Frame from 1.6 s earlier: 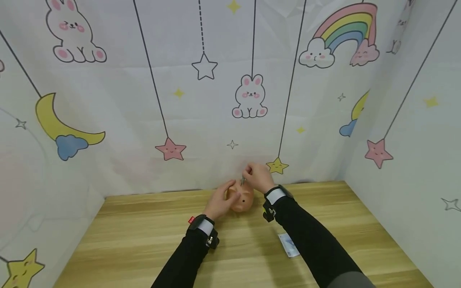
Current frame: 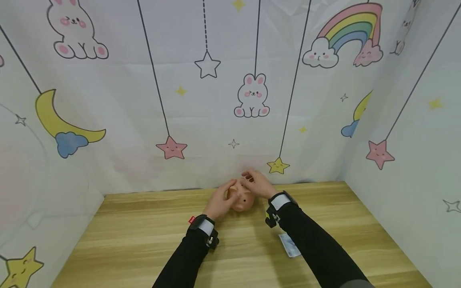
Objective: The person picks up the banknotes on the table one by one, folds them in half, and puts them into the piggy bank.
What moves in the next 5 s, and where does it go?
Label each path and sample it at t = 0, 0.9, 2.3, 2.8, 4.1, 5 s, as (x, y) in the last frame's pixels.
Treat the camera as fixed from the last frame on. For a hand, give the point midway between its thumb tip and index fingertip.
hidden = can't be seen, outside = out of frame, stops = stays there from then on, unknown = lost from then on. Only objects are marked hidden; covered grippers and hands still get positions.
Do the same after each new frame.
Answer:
pale purple play banknote: (290, 246) (290, 246) (308, 245) (310, 244) (310, 251) (291, 237)
left hand: (234, 186) (231, 187) (229, 235) (228, 239) (226, 241) (228, 230)
right hand: (237, 177) (273, 192) (307, 230) (309, 231) (305, 232) (286, 212)

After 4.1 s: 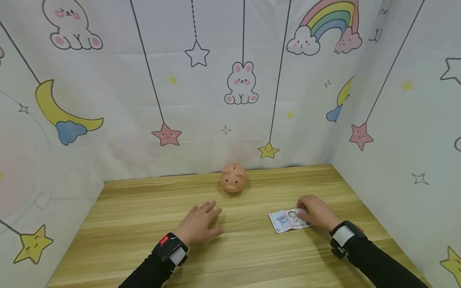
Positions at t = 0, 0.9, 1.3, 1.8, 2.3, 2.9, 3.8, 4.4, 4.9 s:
pale purple play banknote: (290, 220) (263, 199) (246, 195) (241, 188) (240, 187) (240, 187) (239, 187) (239, 184) (239, 184)
left hand: (219, 219) (221, 209) (222, 199) (219, 198) (223, 194) (228, 193) (231, 194) stops
right hand: (292, 211) (272, 191) (259, 186) (254, 181) (251, 181) (244, 182) (240, 183) stops

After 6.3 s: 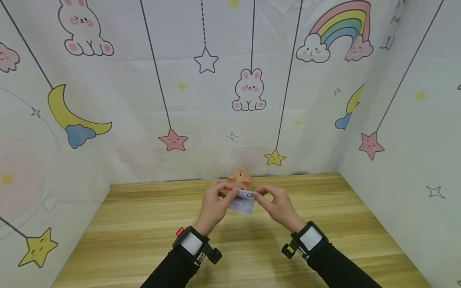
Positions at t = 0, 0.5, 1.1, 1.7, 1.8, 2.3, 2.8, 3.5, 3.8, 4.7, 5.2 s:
left hand: (234, 190) (234, 190) (233, 195) (233, 200) (233, 200) (234, 203) (238, 200) (239, 198) (239, 197) stops

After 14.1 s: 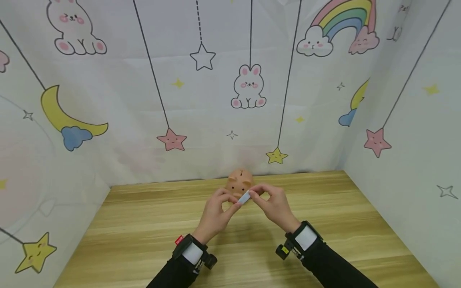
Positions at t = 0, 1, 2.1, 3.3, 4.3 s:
pale purple play banknote: (244, 198) (243, 200) (241, 196) (246, 166) (242, 167)
left hand: (237, 203) (235, 207) (232, 204) (233, 176) unknown
right hand: (245, 191) (244, 192) (241, 193) (247, 162) (241, 162)

